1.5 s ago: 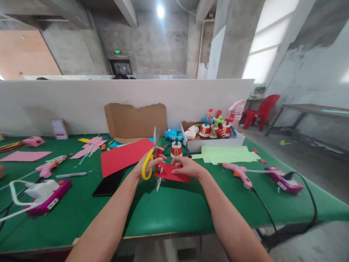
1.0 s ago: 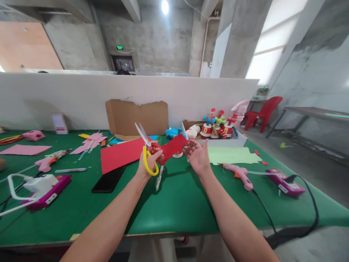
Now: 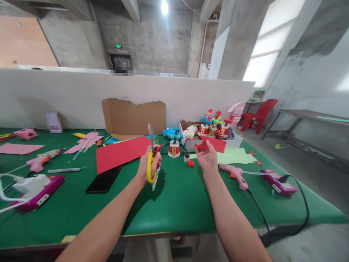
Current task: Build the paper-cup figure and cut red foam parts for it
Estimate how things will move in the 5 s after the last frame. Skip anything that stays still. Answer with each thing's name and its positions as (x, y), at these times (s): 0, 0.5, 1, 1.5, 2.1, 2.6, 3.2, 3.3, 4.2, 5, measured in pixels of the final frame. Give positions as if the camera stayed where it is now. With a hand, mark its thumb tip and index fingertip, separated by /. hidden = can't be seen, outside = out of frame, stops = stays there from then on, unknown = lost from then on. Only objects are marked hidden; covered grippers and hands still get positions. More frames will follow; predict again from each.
yellow-handled scissors: (152, 156) (168, 161) stops
small red foam strip: (212, 145) (197, 148) (193, 149) (193, 148) (193, 147) (193, 147) (192, 146) (192, 145) stops
left hand: (160, 151)/(160, 147) (168, 163)/(166, 159) (166, 164)/(166, 160) stops
right hand: (205, 139)/(206, 142) (189, 144)/(191, 143) (183, 147)/(183, 147) (183, 147)/(183, 146) (184, 147)/(185, 145) stops

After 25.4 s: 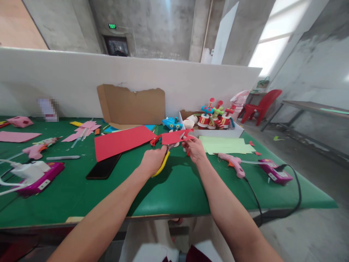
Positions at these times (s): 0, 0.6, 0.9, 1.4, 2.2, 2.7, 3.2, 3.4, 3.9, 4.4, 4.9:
yellow-handled scissors: (168, 150) (168, 151) (167, 152) (167, 154) (166, 156) stops

